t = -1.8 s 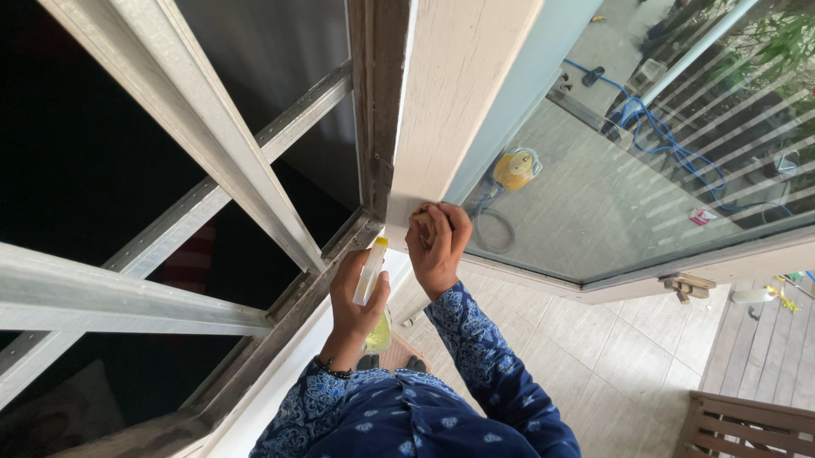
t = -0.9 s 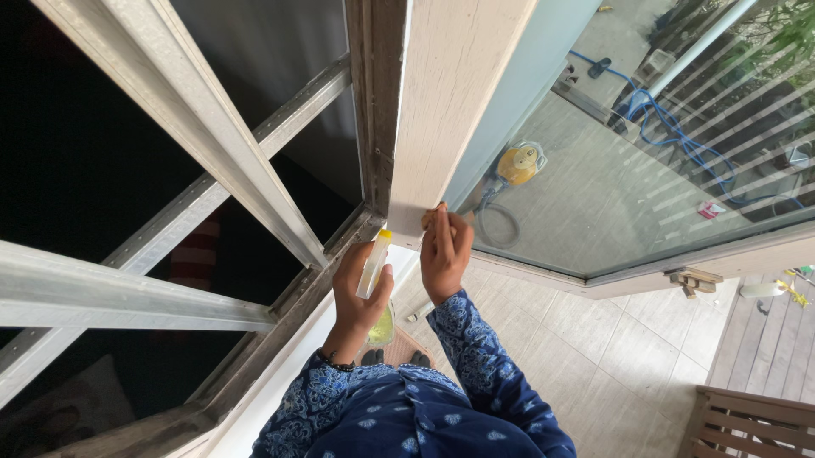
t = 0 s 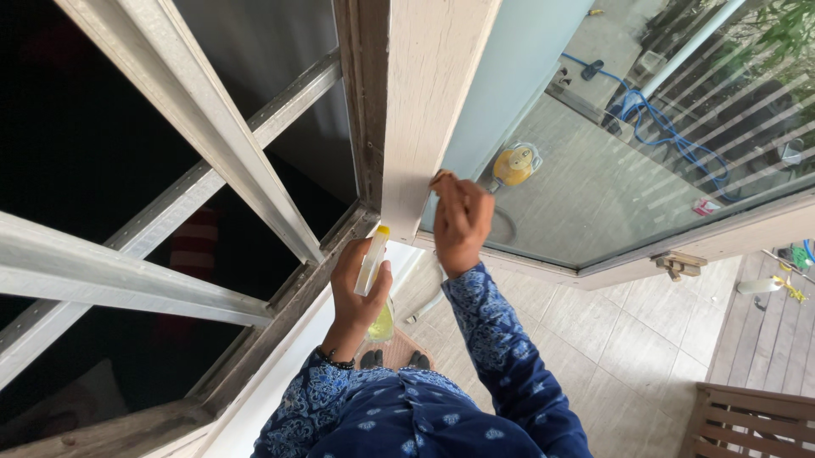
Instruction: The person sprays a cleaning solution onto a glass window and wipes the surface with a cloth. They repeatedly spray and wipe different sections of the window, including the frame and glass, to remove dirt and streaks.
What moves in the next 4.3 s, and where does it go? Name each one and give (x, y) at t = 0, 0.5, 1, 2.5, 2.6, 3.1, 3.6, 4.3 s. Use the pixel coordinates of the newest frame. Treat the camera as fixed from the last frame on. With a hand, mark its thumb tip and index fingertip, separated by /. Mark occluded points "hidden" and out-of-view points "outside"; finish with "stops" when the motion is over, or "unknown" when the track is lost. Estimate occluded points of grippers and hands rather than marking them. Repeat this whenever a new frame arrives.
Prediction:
clear spray bottle with yellow nozzle: (376, 286) (377, 286) (380, 288) (465, 324) (465, 314) (476, 315) (446, 307) (387, 303)
tan cleaning cloth: (441, 182) (468, 231) (431, 229) (560, 258) (560, 260) (511, 258) (615, 210) (527, 204)
left hand: (387, 263)/(381, 240) (387, 262)/(381, 242) (391, 263)/(384, 241) (494, 293)/(505, 269) (486, 291)/(499, 263) (493, 297)/(508, 282) (457, 283)/(467, 263) (395, 284)/(399, 260)
right hand: (449, 193)/(448, 178) (469, 232)/(464, 228) (433, 234)/(429, 227) (579, 250)/(595, 237) (573, 253)/(590, 237) (515, 265)/(512, 239) (612, 217)/(620, 201) (528, 217)/(518, 206)

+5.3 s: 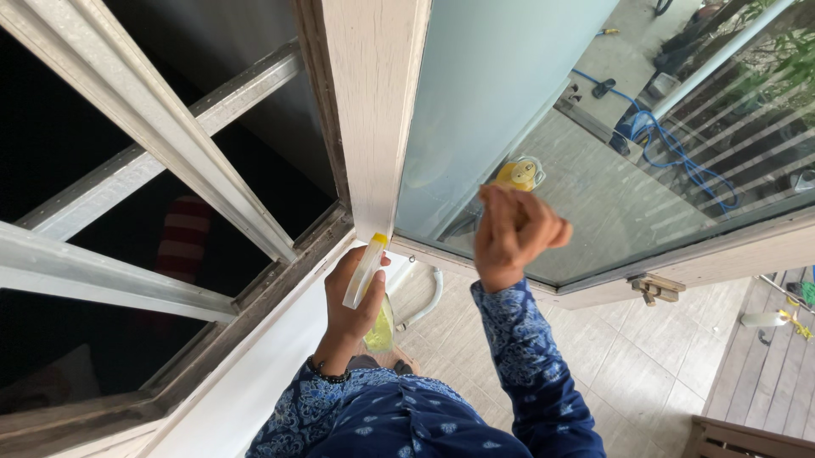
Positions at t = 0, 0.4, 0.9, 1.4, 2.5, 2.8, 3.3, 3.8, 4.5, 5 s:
clear spray bottle with yellow nozzle: (372, 295) (363, 289) (328, 287) (320, 287) (258, 319) (111, 416) outside outside outside outside
tan cleaning cloth: (489, 193) (444, 192) (477, 167) hidden (365, 225) (210, 305) outside outside outside outside
left hand: (379, 272)/(379, 250) (371, 265)/(368, 243) (334, 261)/(331, 241) (327, 260)/(325, 242) (267, 293)/(262, 271) (114, 386)/(90, 365) outside outside outside outside
right hand: (492, 183)/(499, 176) (448, 190)/(448, 182) (469, 165)/(474, 159) (411, 228)/(402, 214) (372, 226)/(369, 210) (215, 283)/(190, 278) outside outside outside outside

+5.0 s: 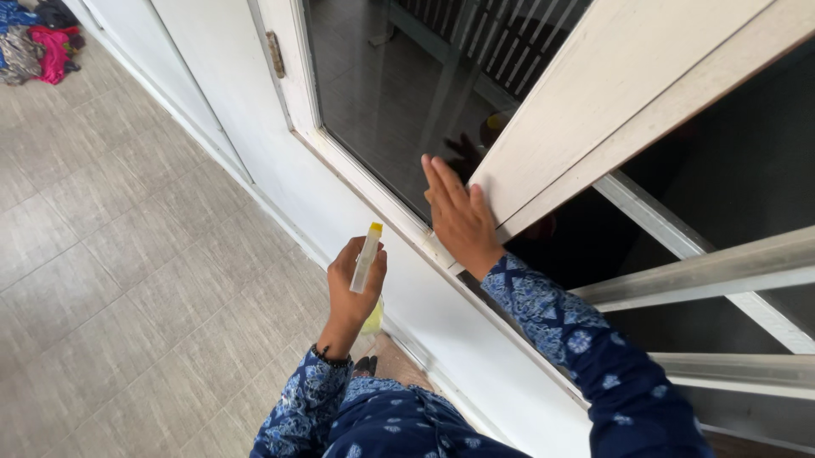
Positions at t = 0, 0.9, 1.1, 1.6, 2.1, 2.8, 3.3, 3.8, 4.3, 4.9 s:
clear spray bottle with yellow nozzle: (368, 280) (348, 284) (346, 286) (324, 289) (296, 292) (365, 311) (404, 324) (412, 326) (422, 300) (443, 285)
tan cleaning cloth: (430, 195) (428, 137) (397, 149) (405, 193) (361, 173) (389, 257) (397, 267) (408, 268) (388, 248) (387, 148)
left hand: (379, 255)/(380, 247) (358, 256)/(358, 250) (355, 257)/(357, 251) (334, 258)/(335, 253) (301, 261)/(304, 258) (357, 261)/(362, 239) (342, 321)/(372, 240) (403, 272)/(422, 256) (369, 243)/(380, 234) (384, 157)/(373, 140)
right hand: (432, 199)/(447, 192) (428, 150)/(434, 123) (401, 159)/(407, 136) (403, 200)/(411, 186) (355, 175)/(362, 149) (401, 254)/(414, 222) (397, 323)/(417, 241) (396, 316)/(418, 242) (425, 292)/(445, 230) (451, 266)/(453, 235)

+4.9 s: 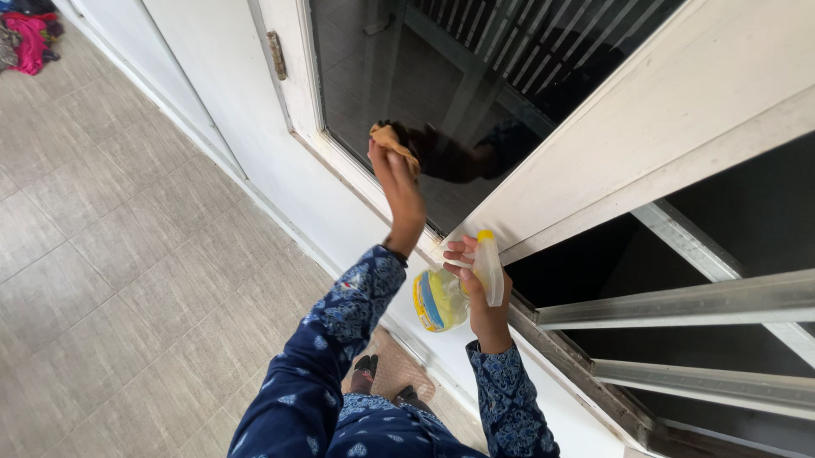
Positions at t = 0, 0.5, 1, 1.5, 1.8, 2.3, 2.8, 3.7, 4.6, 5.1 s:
clear spray bottle with yellow nozzle: (456, 290) (458, 288) (464, 289) (488, 306) (506, 315) (524, 330) (540, 339) (562, 340) (579, 337) (593, 335)
tan cleaning cloth: (393, 146) (359, 99) (404, 150) (355, 118) (447, 174) (422, 75) (521, 148) outside outside (596, 69)
left hand: (391, 155)/(379, 138) (380, 113)/(345, 82) (428, 168)/(398, 131) (363, 122)/(344, 109) (460, 185)/(433, 154) (455, 99)/(416, 46) (557, 214)/(541, 132) (620, 53)/outside (655, 33)/outside (648, 133)/(639, 26)
right hand: (465, 270)/(465, 237) (464, 270)/(465, 240) (472, 272)/(471, 241) (499, 288)/(498, 256) (520, 295)/(519, 265) (538, 308)/(536, 276) (554, 317)/(551, 282) (581, 317)/(578, 277) (603, 317)/(600, 274) (617, 313)/(612, 269)

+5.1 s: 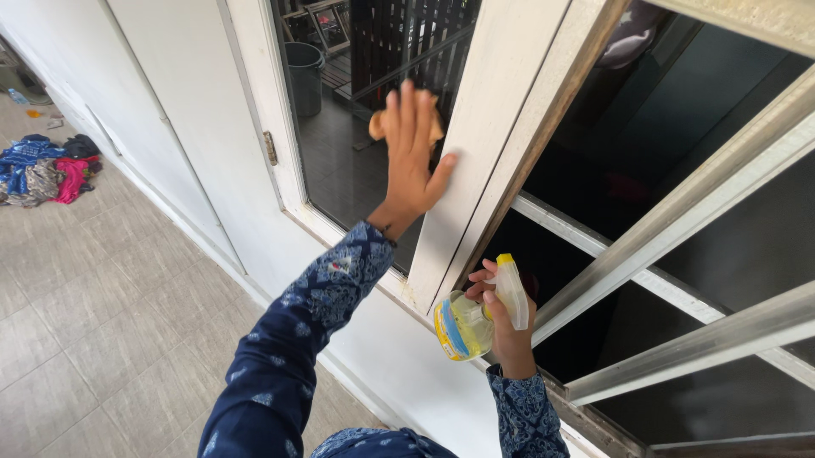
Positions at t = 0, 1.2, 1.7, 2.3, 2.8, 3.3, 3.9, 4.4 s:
clear spray bottle with yellow nozzle: (478, 317) (504, 286) (494, 281) (444, 269) (412, 270) (406, 281) (402, 289) (411, 305)
tan cleaning cloth: (407, 121) hidden (416, 58) (366, 116) (283, 20) (346, 126) (372, 159) (397, 170)
right hand: (488, 293)/(485, 264) (535, 257)/(518, 218) (522, 252)/(506, 214) (462, 239)/(451, 210) (421, 246)/(413, 220) (411, 260)/(408, 236) (408, 267)/(407, 248) (419, 285)/(420, 264)

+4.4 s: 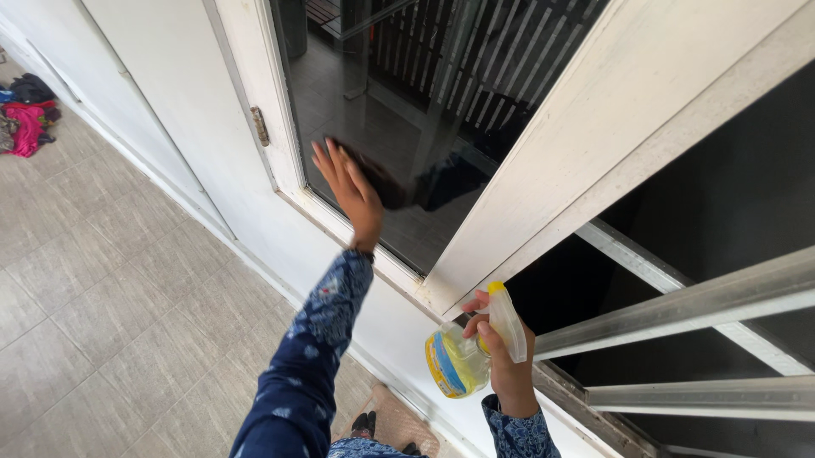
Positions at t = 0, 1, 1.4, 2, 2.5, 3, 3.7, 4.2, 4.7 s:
clear spray bottle with yellow nozzle: (471, 347) (579, 407) (602, 407) (597, 419) (604, 426) stops
tan cleaning cloth: (462, 188) (536, 228) (540, 220) (506, 243) (516, 258) (506, 289) (480, 275) (498, 298) (505, 314)
left hand: (352, 163)/(333, 139) (529, 241)/(543, 221) (533, 235)/(544, 212) (509, 256)/(509, 233) (514, 266)/(511, 243) (499, 294)/(492, 268) (484, 284)/(468, 260) (497, 302)/(484, 278) (507, 318)/(494, 296)
right hand: (482, 325)/(478, 294) (605, 382)/(594, 346) (624, 386)/(608, 348) (617, 392)/(597, 355) (623, 400)/(604, 363) (632, 402)/(614, 365) stops

